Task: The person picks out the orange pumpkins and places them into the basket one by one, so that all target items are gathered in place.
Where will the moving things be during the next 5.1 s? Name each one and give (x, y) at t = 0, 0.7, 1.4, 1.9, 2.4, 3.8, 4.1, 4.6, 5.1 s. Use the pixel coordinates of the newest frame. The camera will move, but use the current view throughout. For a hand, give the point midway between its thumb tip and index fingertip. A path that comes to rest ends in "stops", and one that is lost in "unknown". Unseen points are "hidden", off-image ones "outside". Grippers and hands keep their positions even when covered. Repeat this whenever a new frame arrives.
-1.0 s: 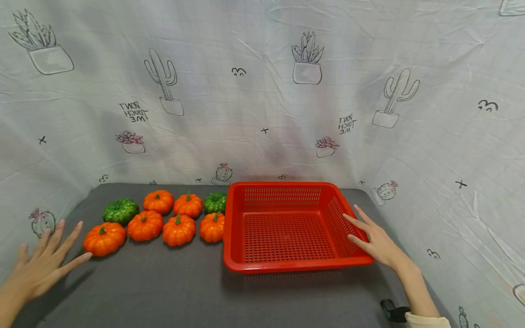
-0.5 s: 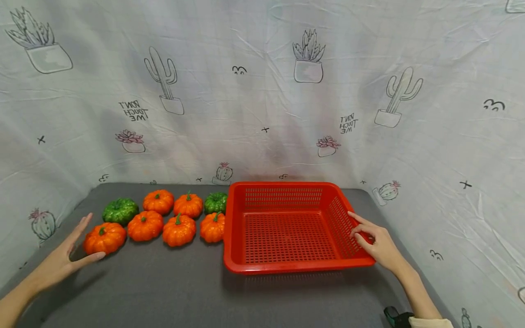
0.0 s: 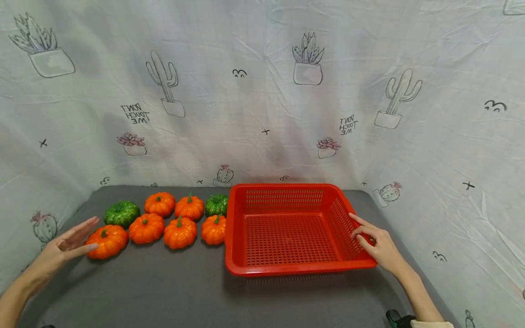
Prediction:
left hand: (89, 230) (94, 230) (112, 233) (116, 231) (121, 236) (119, 235) (120, 235) (120, 233) (109, 228)

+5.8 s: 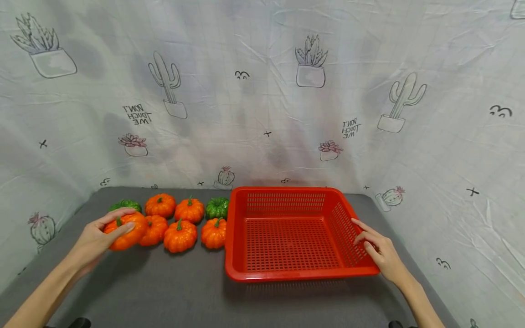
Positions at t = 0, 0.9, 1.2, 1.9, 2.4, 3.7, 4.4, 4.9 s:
orange pumpkin: (125, 231) (163, 225) (180, 222) (213, 218) (239, 214) (296, 201) (317, 189) (319, 187)
left hand: (130, 217) (170, 213) (186, 213) (222, 209) (249, 207) (308, 195) (327, 182) (327, 180)

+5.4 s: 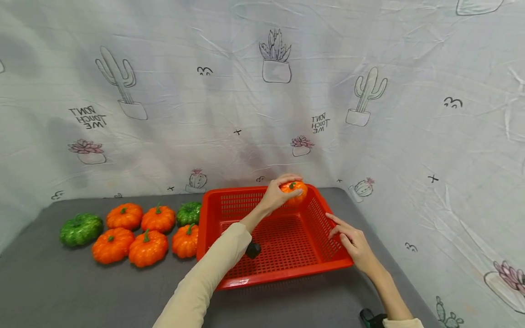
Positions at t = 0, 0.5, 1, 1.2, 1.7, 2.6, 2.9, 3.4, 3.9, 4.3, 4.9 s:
orange pumpkin: (293, 192) (294, 204) (294, 212) (295, 215) stops
left hand: (300, 186) (303, 199) (303, 208) (303, 212) stops

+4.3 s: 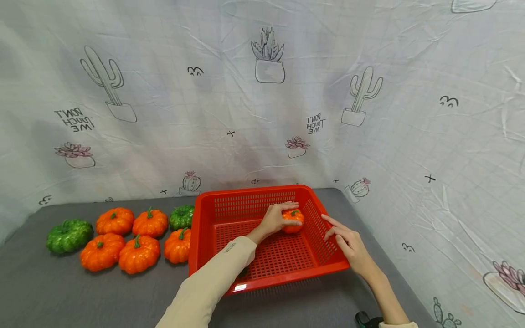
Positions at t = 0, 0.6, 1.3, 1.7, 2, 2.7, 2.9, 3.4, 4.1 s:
left hand: (298, 216) (299, 216) (298, 209) (289, 198) (285, 195) (257, 200) (249, 203) (232, 213) (198, 224)

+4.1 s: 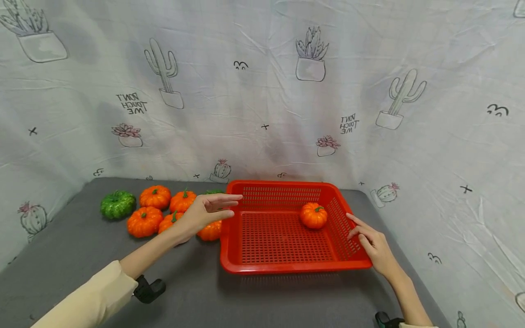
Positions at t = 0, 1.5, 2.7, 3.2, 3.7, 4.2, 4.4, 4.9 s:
left hand: (233, 206) (134, 216) (146, 216) (149, 216) (153, 217) stops

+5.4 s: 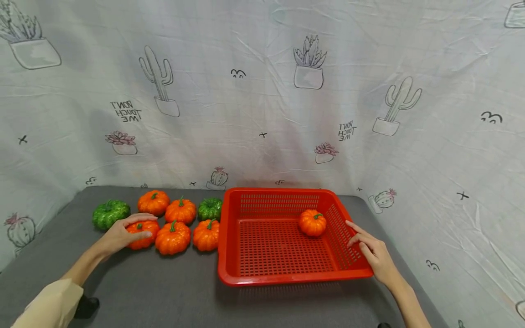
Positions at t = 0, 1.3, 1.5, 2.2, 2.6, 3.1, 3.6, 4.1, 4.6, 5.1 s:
orange pumpkin: (142, 232) (143, 230) (143, 231) (135, 229) (133, 221) (157, 213) (191, 200) (224, 190) (248, 185) (268, 181)
left hand: (149, 227) (148, 225) (147, 226) (139, 224) (137, 214) (163, 207) (199, 196) (232, 190) (255, 185) (275, 181)

